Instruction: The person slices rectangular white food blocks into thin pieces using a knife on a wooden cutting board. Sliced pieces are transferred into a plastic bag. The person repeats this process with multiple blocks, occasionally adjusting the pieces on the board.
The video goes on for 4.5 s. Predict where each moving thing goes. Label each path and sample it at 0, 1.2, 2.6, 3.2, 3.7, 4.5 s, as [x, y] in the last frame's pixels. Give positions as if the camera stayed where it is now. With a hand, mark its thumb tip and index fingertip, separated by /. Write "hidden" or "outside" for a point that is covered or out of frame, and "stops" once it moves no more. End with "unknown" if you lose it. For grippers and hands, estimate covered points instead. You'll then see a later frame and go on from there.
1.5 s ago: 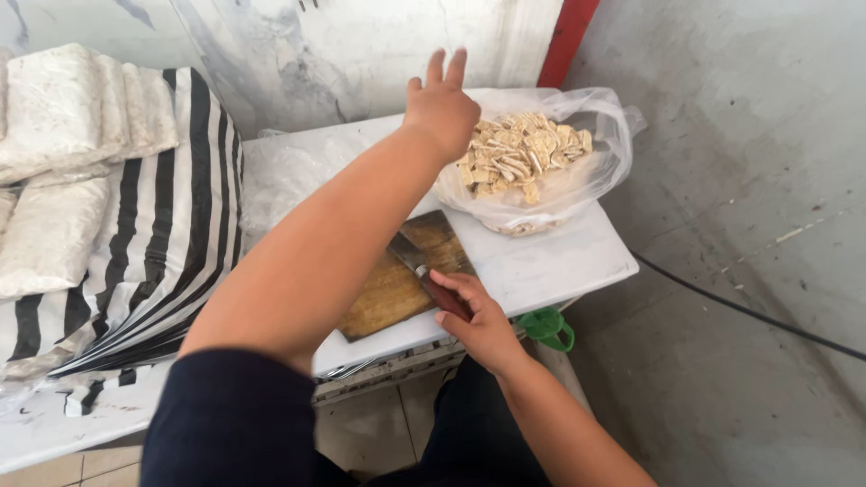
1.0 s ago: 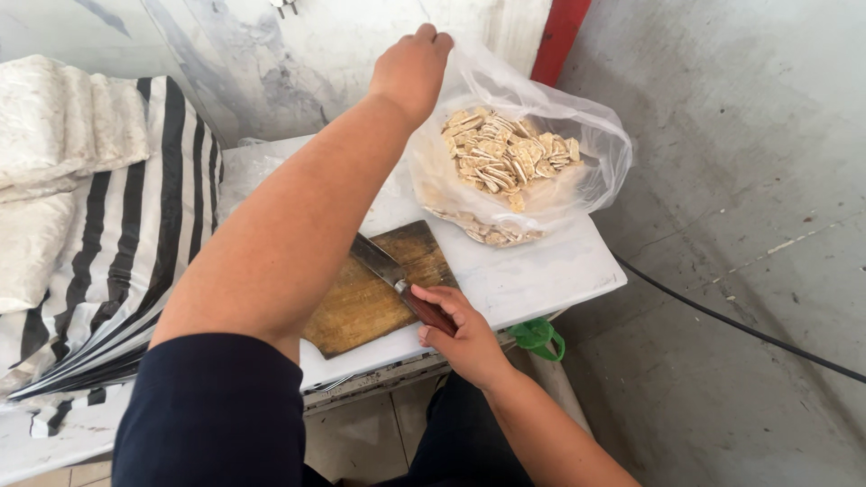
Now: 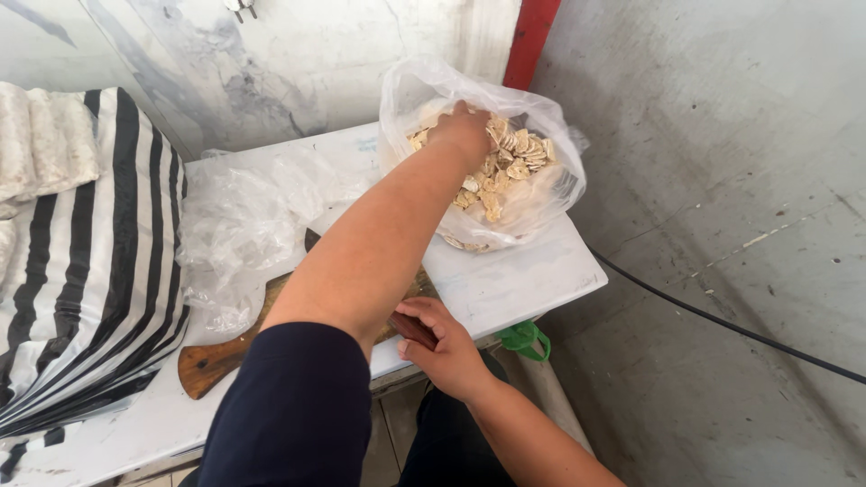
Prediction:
knife with wooden handle: [401, 323] [377, 302] [380, 305] [393, 291] [419, 282] [427, 277]
plastic bag of sliced pieces: [487, 160] [492, 162] [484, 163] [459, 163] stops
left hand: [488, 147]/[485, 118] [446, 152]/[466, 139] [444, 202]/[463, 176] [355, 283]/[350, 253] [269, 263]/[267, 229] [321, 226]/[326, 226]
right hand: [403, 346]/[395, 305] [404, 351]/[390, 307] [399, 339]/[390, 300] [427, 332]/[412, 299] [444, 325]/[437, 287] [447, 317]/[446, 285]

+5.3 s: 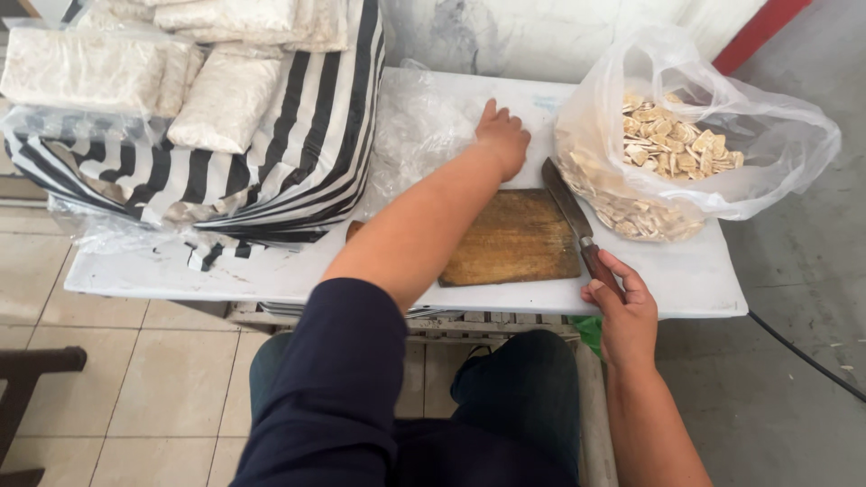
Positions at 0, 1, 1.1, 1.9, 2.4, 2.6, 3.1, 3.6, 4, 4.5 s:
knife with wooden handle: [586, 242] [561, 250] [557, 256] [575, 265] [558, 264] [535, 289] [531, 291] [534, 288] [533, 286] [527, 271]
white tempeh block: hidden [315, 28] [316, 29] [515, 222] [494, 239] [496, 239] [501, 235] [502, 233] [505, 228] [503, 225]
clear plastic wrapper: hidden hidden hidden [548, 220] [513, 230] [517, 227] [519, 227] [522, 225] [524, 220] [524, 217]
left hand: [520, 148]/[523, 132] [332, 43]/[283, 18] [311, 44]/[268, 20] [496, 250]/[480, 203] [490, 274]/[467, 223] [488, 307]/[475, 212] [505, 290]/[481, 208] [505, 285]/[482, 205] [509, 275]/[485, 207] [509, 274]/[485, 207]
right hand: [594, 284]/[601, 255] [579, 293]/[584, 264] [575, 294]/[577, 268] [593, 301]/[587, 274] [575, 298]/[567, 267] [564, 327]/[552, 286] [555, 326]/[542, 288] [559, 322]/[543, 286] [558, 320]/[543, 285] [549, 301]/[536, 268]

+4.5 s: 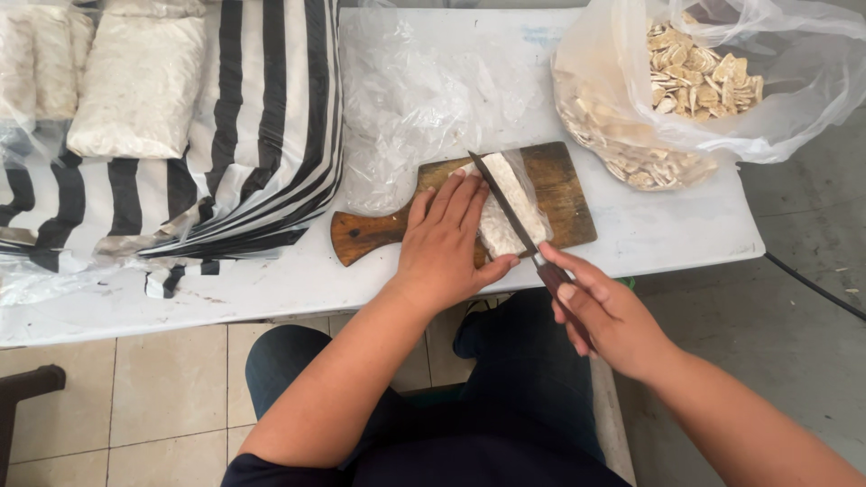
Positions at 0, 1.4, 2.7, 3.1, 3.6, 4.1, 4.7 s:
knife with wooden handle: [534, 254] [517, 224] [530, 257] [530, 260] [530, 259] [580, 321] [564, 169]
left hand: [514, 261]/[480, 184] [513, 260]/[476, 186] [507, 259]/[473, 186] [506, 259]/[477, 187] [504, 256]/[474, 185] [508, 260]/[470, 181] [520, 201]/[479, 152]
right hand: [563, 289]/[543, 249] [542, 246]/[520, 215] [554, 288]/[534, 247] [555, 298]/[538, 256] [558, 298]/[538, 258] [622, 357]/[598, 313] [554, 214]/[561, 195]

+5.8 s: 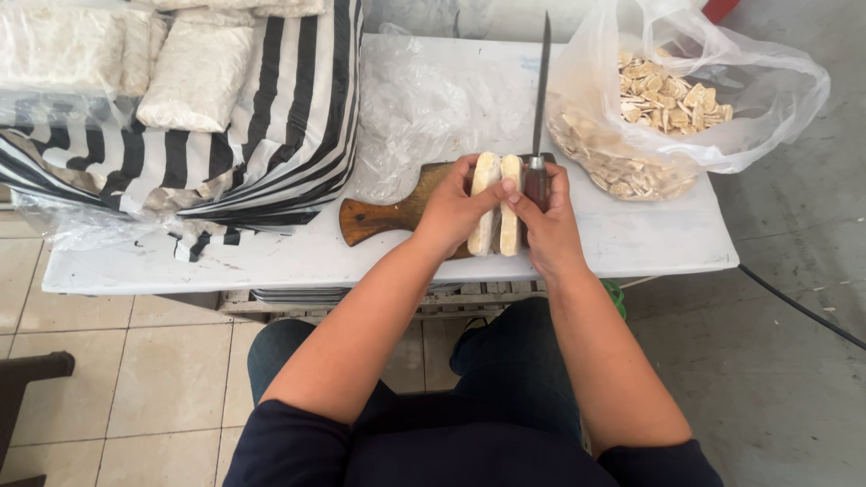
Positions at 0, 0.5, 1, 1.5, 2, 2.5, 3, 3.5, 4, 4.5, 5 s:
knife with wooden handle: [536, 152] [551, 151] [558, 150] [576, 140] [556, 123] [534, 117] [554, 120] [483, 173] [446, 166] [523, 194] [558, 241]
white tempeh block: [483, 203] [478, 191] [430, 151] [456, 176] [445, 191] [433, 207] [420, 224] [420, 224] [420, 224] [420, 224] [464, 193]
white tempeh half block: [510, 204] [517, 203] [520, 201] [534, 196] [489, 170] [477, 178] [443, 173] [374, 52] [372, 38] [436, 145] [445, 164]
clear plastic wrapper: [497, 216] [499, 196] [488, 195] [507, 195] [488, 215] [486, 221] [494, 204] [413, 127] [376, 157] stops
left hand: [508, 184]/[495, 163] [472, 167]/[478, 163] [414, 136]/[401, 108] [481, 163]/[471, 144] [503, 180]/[497, 157] [489, 200]/[468, 173] [465, 180]/[434, 130] [412, 66]/outside outside [444, 162]/[440, 118] [473, 225]/[447, 162]
right hand: [511, 191]/[528, 170] [518, 192]/[541, 166] [523, 191]/[547, 165] [539, 186]/[568, 153] [525, 176]/[546, 141] [511, 174]/[533, 134] [522, 175]/[547, 138] [496, 208]/[491, 180] [455, 173]/[450, 171] [538, 224]/[532, 195] [574, 275]/[565, 240]

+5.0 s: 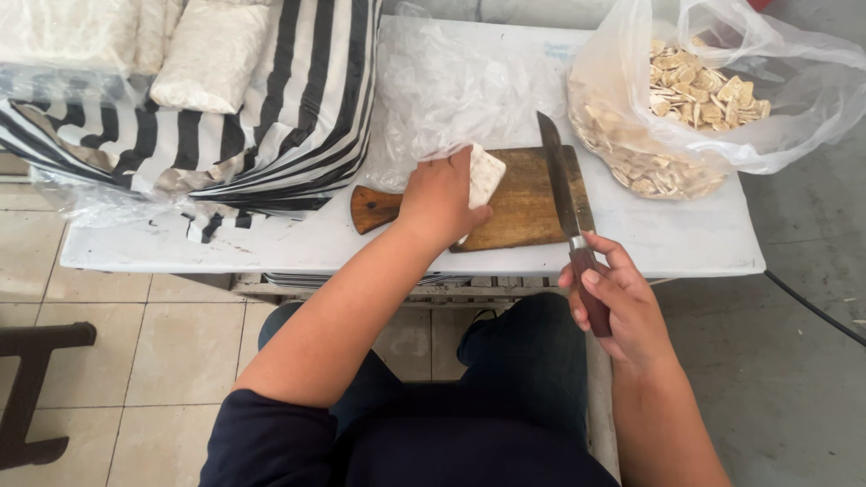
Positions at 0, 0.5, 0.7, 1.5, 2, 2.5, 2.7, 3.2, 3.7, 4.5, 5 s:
knife with wooden handle: [575, 238] [587, 250] [583, 251] [587, 227] [591, 225] [593, 234] [590, 234] [599, 229] [592, 238] [588, 214] [580, 212]
white tempeh block: [479, 185] [502, 215] [502, 215] [540, 210] [549, 204] stops
white tempeh half block: [460, 153] [493, 187] [493, 187] [543, 182] [550, 173] [554, 181] [556, 180] [482, 183] stops
clear plastic wrapper: [395, 152] [418, 162] [425, 165] [407, 156] stops
left hand: [487, 218]/[463, 151] [472, 150]/[444, 92] [433, 120]/[426, 108] [541, 232]/[545, 189] [551, 227]/[555, 182] [557, 226]/[562, 179] [557, 226]/[561, 180] [563, 211]/[564, 180] stops
right hand: [590, 275]/[582, 238] [602, 281]/[593, 253] [597, 280]/[589, 251] [599, 253]/[592, 231] [603, 253]/[596, 231] [603, 264]/[597, 237] [598, 262]/[592, 237] [613, 259]/[604, 225] [606, 267]/[596, 238] [600, 244]/[593, 215] [589, 240]/[583, 213]

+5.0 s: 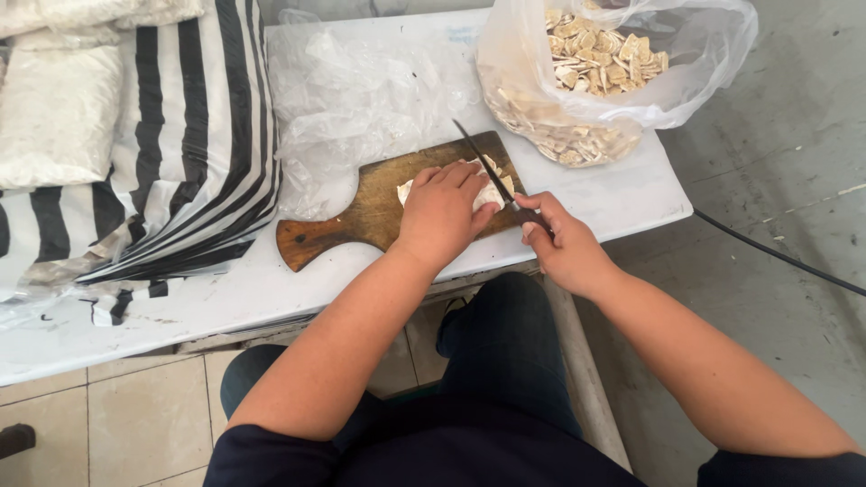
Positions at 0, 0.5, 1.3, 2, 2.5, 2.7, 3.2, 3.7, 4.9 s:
knife with wooden handle: [511, 203] [512, 203] [526, 229] [506, 208] [513, 208] [521, 221] [504, 209] [516, 212] [508, 217]
right hand: [526, 230]/[515, 203] [526, 228]/[514, 201] [544, 259]/[530, 228] [519, 232]/[507, 207] [529, 236]/[516, 209] [538, 251]/[526, 220] [517, 233]/[506, 208] [531, 239]/[519, 211] [523, 242]/[509, 216]

